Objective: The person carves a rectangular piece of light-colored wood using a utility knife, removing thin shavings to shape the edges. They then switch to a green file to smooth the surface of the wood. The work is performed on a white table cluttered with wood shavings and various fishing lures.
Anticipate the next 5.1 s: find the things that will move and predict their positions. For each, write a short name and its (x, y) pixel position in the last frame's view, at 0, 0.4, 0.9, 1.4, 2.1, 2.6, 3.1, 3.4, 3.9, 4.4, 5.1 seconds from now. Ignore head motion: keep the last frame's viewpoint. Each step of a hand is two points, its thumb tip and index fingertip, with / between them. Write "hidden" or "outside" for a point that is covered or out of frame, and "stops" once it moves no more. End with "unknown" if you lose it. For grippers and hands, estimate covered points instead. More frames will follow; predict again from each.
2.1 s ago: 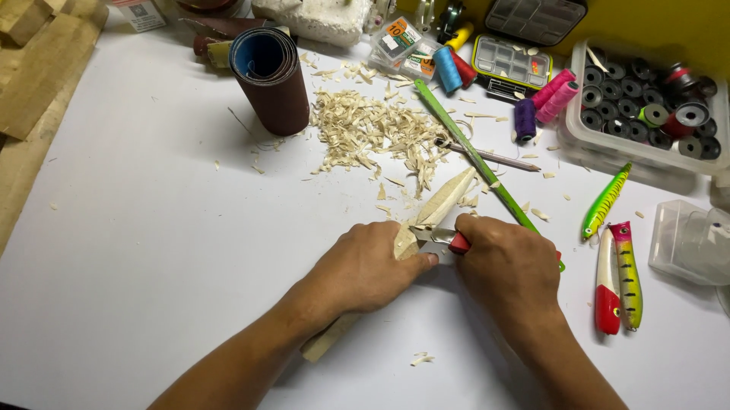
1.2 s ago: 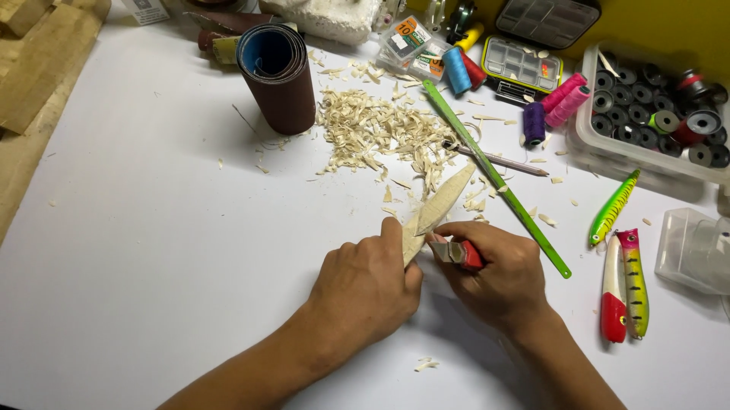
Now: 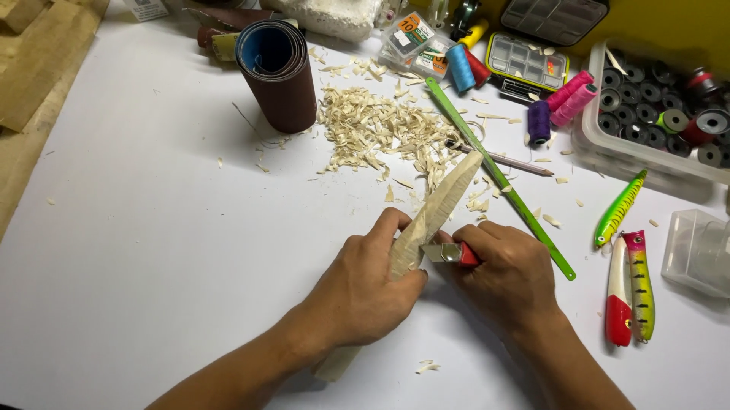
light-colored carved wood stick: (400, 260) (397, 259) (392, 260) (390, 277) (401, 291) (429, 291) (427, 290) (411, 272) (413, 271) (417, 278) (422, 282)
red utility knife: (469, 255) (470, 252) (492, 247) (460, 256) (467, 251) (478, 243) (499, 228) (510, 224) (518, 224) stops
left hand: (411, 276)/(416, 245) (405, 268)/(406, 270) (403, 272)/(412, 241) (403, 294)/(409, 217) (407, 307)/(427, 234) (412, 348)/(435, 248) (416, 338)/(436, 235) (401, 292)/(433, 233) (399, 296)/(431, 227) (413, 299)/(441, 227) (433, 291)/(438, 238)
right hand: (443, 236)/(467, 260) (445, 238)/(458, 245) (440, 244)/(474, 217) (448, 264)/(452, 234) (457, 257)/(470, 240) (467, 251)/(480, 227) (476, 220)/(488, 182) (499, 224)/(505, 173) (502, 221)/(506, 179) (489, 220)/(501, 184) (495, 226)/(492, 197)

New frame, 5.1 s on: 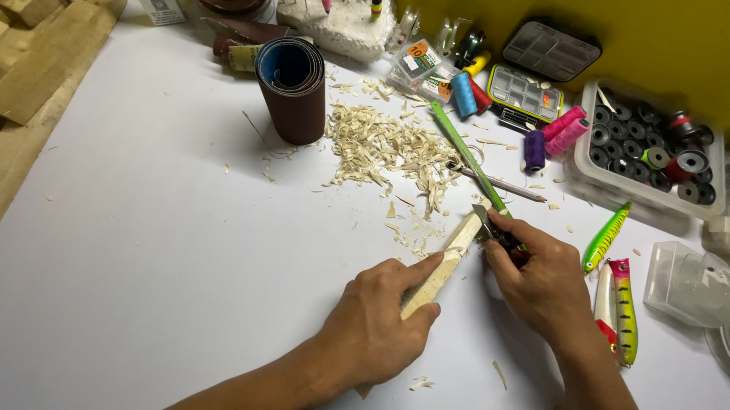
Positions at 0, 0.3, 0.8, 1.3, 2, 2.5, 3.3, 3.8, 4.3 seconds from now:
light-colored carved wood stick: (422, 296) (418, 297) (416, 295) (416, 294) (411, 293) (407, 287) (407, 284) stops
red utility knife: (516, 249) (512, 249) (514, 251) (515, 252) (495, 272) (480, 277) (476, 277) stops
left hand: (433, 305)/(438, 254) (430, 301)/(440, 252) (428, 300)/(440, 250) (428, 297)/(440, 250) (425, 307)/(411, 248) (409, 303)/(409, 240) (410, 297)/(413, 250) (409, 295)/(411, 275) (410, 294)/(411, 274)
right hand: (492, 246)/(490, 217) (494, 243)/(499, 212) (492, 238)/(501, 212) (495, 243)/(501, 215) (465, 269)/(471, 230) (459, 265)/(462, 231) (464, 267)/(458, 236) (456, 261)/(460, 228) (461, 260)/(459, 227)

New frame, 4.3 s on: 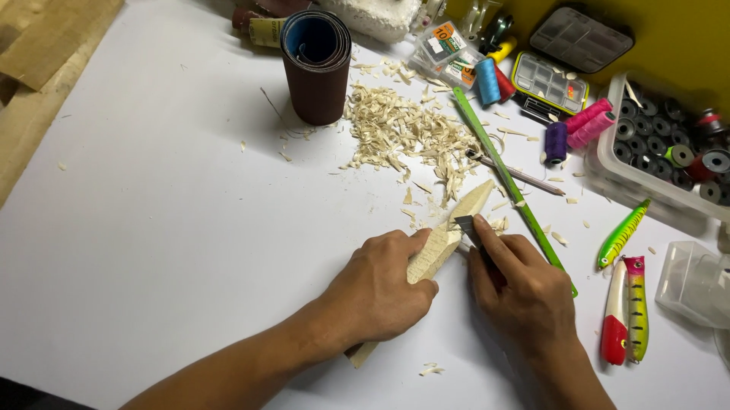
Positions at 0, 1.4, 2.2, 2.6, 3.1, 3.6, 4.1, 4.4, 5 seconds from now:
light-colored carved wood stick: (421, 270) (421, 268) (426, 269) (425, 271) (419, 263) (418, 261) (422, 259) (420, 261) (421, 253)
red utility knife: (492, 264) (492, 261) (508, 249) (506, 251) (501, 254) (499, 251) (495, 249) stops
left hand: (427, 283)/(426, 263) (425, 283)/(430, 229) (424, 289)/(429, 232) (426, 289)/(430, 232) (432, 276)/(429, 225) (432, 276)/(431, 238) (433, 269)/(423, 230) stops
right hand: (477, 251)/(478, 218) (480, 253)/(472, 223) (490, 252)/(469, 230) (490, 248)/(482, 219) (479, 242)/(484, 207) (475, 239)/(477, 204) (476, 229)/(476, 200) (476, 233)/(473, 204) (474, 232)/(468, 205)

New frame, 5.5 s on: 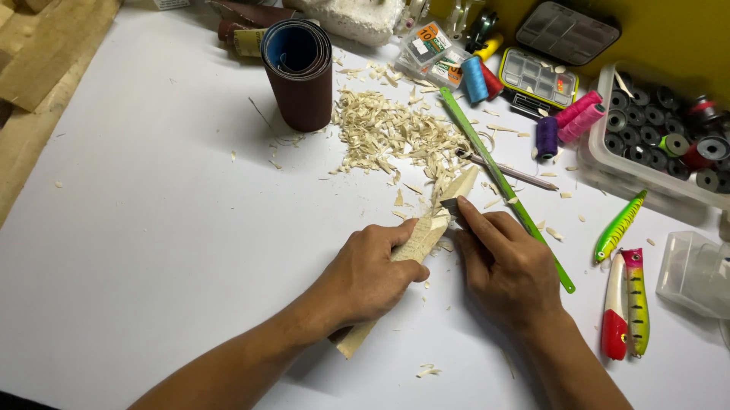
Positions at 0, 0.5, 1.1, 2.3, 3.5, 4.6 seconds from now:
red utility knife: (482, 245) (484, 244) (479, 245) (493, 242) (504, 232) (493, 239)
left hand: (415, 271)/(413, 232) (416, 276)/(415, 241) (419, 273)/(414, 230) (425, 260)/(432, 234) (426, 269)/(421, 217) (400, 289)/(430, 227)
right hand: (464, 230)/(458, 200) (466, 231)/(457, 202) (463, 229)/(456, 202) (477, 222)/(482, 192) (487, 213)/(490, 187) (472, 225)/(476, 194)

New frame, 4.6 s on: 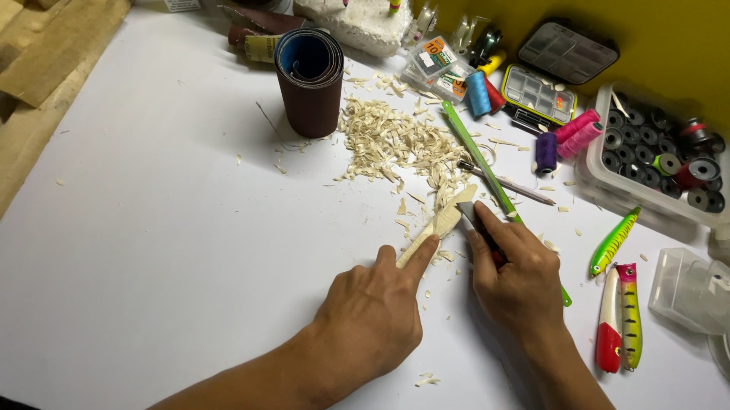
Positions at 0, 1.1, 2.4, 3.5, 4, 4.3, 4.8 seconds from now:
red utility knife: (494, 249) (509, 242) (495, 244) (497, 247) (481, 260) (470, 268) (469, 268)
left hand: (402, 296)/(432, 236) (384, 298)/(421, 232) (388, 302)/(414, 228) (380, 305)/(421, 235) stops
right hand: (473, 235)/(478, 205) (492, 230)/(499, 196) (478, 229)/(481, 197) (482, 235)/(490, 200) (456, 255)/(465, 216) (447, 261)/(455, 221) (446, 260)/(457, 221)

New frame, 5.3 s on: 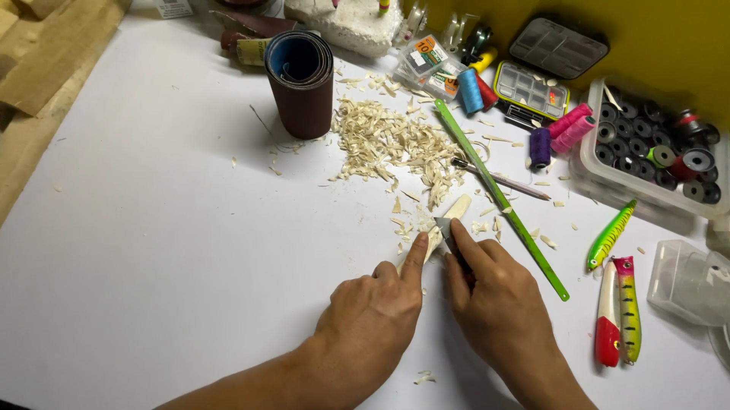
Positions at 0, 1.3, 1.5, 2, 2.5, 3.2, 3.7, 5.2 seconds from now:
light-colored carved wood stick: (409, 271) (410, 270) (408, 268) (400, 255) (399, 269) (401, 266) (401, 263) (368, 219)
red utility knife: (465, 264) (465, 258) (461, 265) (475, 262) (465, 262) (469, 259) (469, 258) (500, 261)
left hand: (389, 295)/(418, 235) (382, 299)/(411, 234) (387, 292)/(407, 230) (377, 289)/(403, 222) (380, 301)/(409, 234) (387, 297)/(409, 233) (398, 299)/(414, 232) (345, 217)/(360, 229)
right hand: (449, 259)/(452, 219) (439, 269)/(431, 227) (444, 265)/(428, 227) (448, 271)/(455, 219) (451, 270)/(448, 217) (447, 262)/(448, 218) (449, 262)/(450, 217) (512, 237)/(513, 220)

